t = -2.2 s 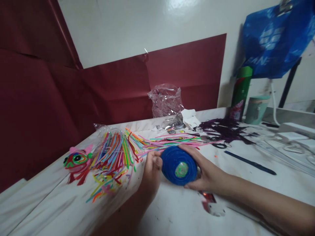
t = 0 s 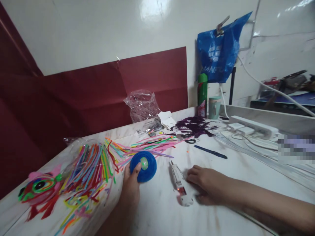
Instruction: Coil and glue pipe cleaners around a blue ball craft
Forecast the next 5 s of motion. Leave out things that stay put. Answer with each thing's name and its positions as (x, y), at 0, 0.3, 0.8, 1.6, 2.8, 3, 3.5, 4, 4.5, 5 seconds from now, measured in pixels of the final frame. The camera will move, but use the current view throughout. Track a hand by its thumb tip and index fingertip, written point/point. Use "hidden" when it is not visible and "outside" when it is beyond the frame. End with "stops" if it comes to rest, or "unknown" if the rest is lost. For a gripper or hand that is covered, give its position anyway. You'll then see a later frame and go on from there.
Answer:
white hot glue gun: (184, 191) (180, 177) (182, 174) (180, 178) stops
left hand: (139, 162)/(136, 159) (137, 162)/(132, 158) (144, 167)/(135, 159) (149, 170)/(136, 158) stops
right hand: (199, 198)/(189, 188) (192, 182)/(187, 178) (178, 185)/(174, 185) (178, 187)/(179, 192) (180, 184)/(183, 192) (182, 184)/(185, 191) (181, 187)/(183, 192) (182, 186)/(184, 192) (181, 186)/(184, 193) (181, 189)/(184, 194)

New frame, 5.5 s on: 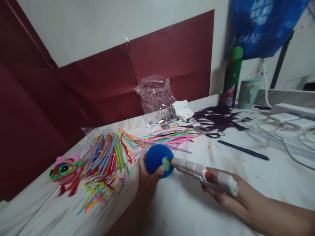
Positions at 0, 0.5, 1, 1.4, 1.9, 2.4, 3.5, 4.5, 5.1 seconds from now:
blue pipe-cleaner-wrapped ball: (159, 161) (160, 162) (159, 161) (161, 161) (162, 163) (160, 162) (167, 171) (153, 161) (161, 165)
white hot glue gun: (207, 176) (207, 176) (208, 176) (209, 179) (208, 180) (208, 175) (200, 201) stops
green pipe cleaner: hidden hidden hidden hidden hidden hidden hidden (173, 119) (195, 120)
left hand: (162, 165)/(147, 152) (164, 166)/(149, 152) (161, 164)/(147, 152) (164, 165)/(150, 152) (164, 164)/(151, 152) (162, 163)/(149, 152) (168, 173)/(157, 155) (151, 157)/(144, 152) (162, 166)/(152, 153)
right hand: (205, 190)/(206, 196) (206, 189)/(207, 195) (207, 190)/(208, 196) (207, 190)/(214, 198) (207, 190)/(215, 199) (207, 190)/(208, 194) (168, 135)/(169, 134) (176, 124)/(176, 121) (169, 130)/(168, 127)

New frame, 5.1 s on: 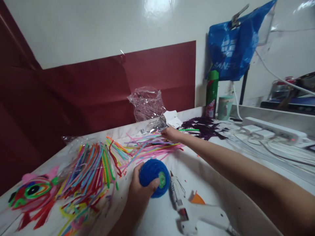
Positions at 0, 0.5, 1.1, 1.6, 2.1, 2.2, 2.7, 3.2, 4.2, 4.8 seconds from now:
green pipe cleaner: (185, 130) hidden hidden hidden (172, 173) (172, 173) (204, 172) (173, 174) hidden (170, 171)
left hand: (156, 178)/(145, 164) (158, 181)/(145, 164) (154, 174)/(144, 163) (158, 178)/(146, 163) (157, 177)/(146, 164) (155, 175)/(145, 164) (158, 178)/(145, 164) (156, 176)/(144, 164) (150, 172)/(144, 165) (156, 174)/(143, 164)
right hand: (161, 139)/(160, 136) (156, 137)/(155, 135) (164, 160)/(164, 163) (168, 173)/(169, 177) (167, 175)/(168, 181) (168, 175)/(168, 180) (168, 178)/(169, 182) (165, 176)/(166, 178) (166, 172)/(167, 176) (166, 173)/(166, 174)

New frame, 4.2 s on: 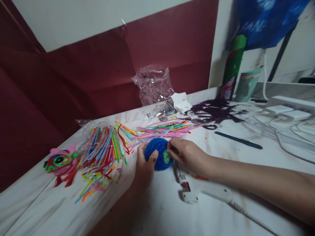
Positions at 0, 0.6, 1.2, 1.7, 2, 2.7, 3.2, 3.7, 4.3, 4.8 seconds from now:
blue pipe-cleaner-wrapped ball: (158, 154) (157, 153) (157, 152) (159, 153) (158, 155) (157, 155) (149, 151) (148, 151) (156, 154) (161, 155)
green pipe cleaner: hidden (173, 149) hidden hidden hidden (171, 152) (167, 136) (171, 132) (185, 133) (190, 139)
left hand: (154, 149)/(148, 143) (159, 152)/(147, 143) (159, 152)/(145, 143) (146, 146)/(145, 144) (158, 150)/(148, 144) (159, 152)/(146, 145) (146, 146)/(139, 142) (145, 147)/(139, 143) (153, 150)/(146, 144) (150, 148)/(150, 141)
right hand: (169, 150)/(170, 154) (169, 151)/(169, 151) (169, 150)/(171, 154) (171, 150)/(172, 154) (170, 151)/(171, 155) (171, 153)/(168, 154) (182, 141)/(180, 151) (174, 151)/(172, 160) (165, 171)/(157, 140) (165, 171)/(157, 133)

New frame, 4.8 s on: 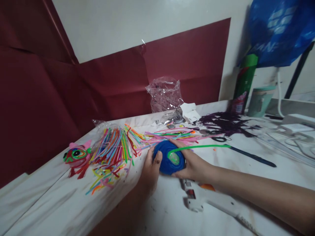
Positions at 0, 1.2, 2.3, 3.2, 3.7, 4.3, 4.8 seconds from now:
blue pipe-cleaner-wrapped ball: (169, 158) (170, 153) (172, 147) (173, 145) (178, 142) stops
green pipe cleaner: (198, 146) (197, 141) (193, 140) (197, 142) hidden hidden hidden
left hand: (160, 151)/(159, 145) (150, 148)/(150, 154) (150, 148)/(151, 158) (153, 154)/(152, 157) (158, 155)/(158, 155) (157, 154)/(156, 160) (155, 152)/(155, 156)
right hand: (172, 174)/(167, 137) (172, 168)/(169, 137) (177, 149)/(172, 139) (177, 144)/(175, 137) (191, 136)/(177, 137) (190, 132)/(176, 138) (188, 135)/(176, 138)

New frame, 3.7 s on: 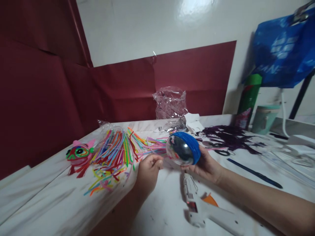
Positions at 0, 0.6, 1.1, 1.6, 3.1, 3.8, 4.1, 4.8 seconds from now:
blue pipe-cleaner-wrapped ball: (183, 149) (183, 149) (182, 150) (174, 163) (173, 167) (162, 158) (161, 159) (169, 161)
white hot glue gun: (202, 208) (202, 208) (202, 208) (202, 208) (202, 208) (202, 208) (198, 205) (220, 184)
green pipe cleaner: hidden hidden hidden (202, 148) (202, 150) (174, 133) (170, 133) (183, 137)
left hand: (162, 161)/(162, 161) (161, 159)/(160, 166) (159, 157)/(158, 162) (164, 156)/(161, 151) (169, 163)/(164, 154) (159, 154)/(156, 149) (158, 155)/(154, 151) (171, 163)/(157, 150)
right hand: (196, 145)/(183, 145) (196, 141)/(181, 146) (194, 144)/(181, 146) (176, 179)/(171, 149) (178, 184)/(170, 150) (198, 183)/(196, 175) (215, 217)/(204, 209) (218, 196)/(210, 196)

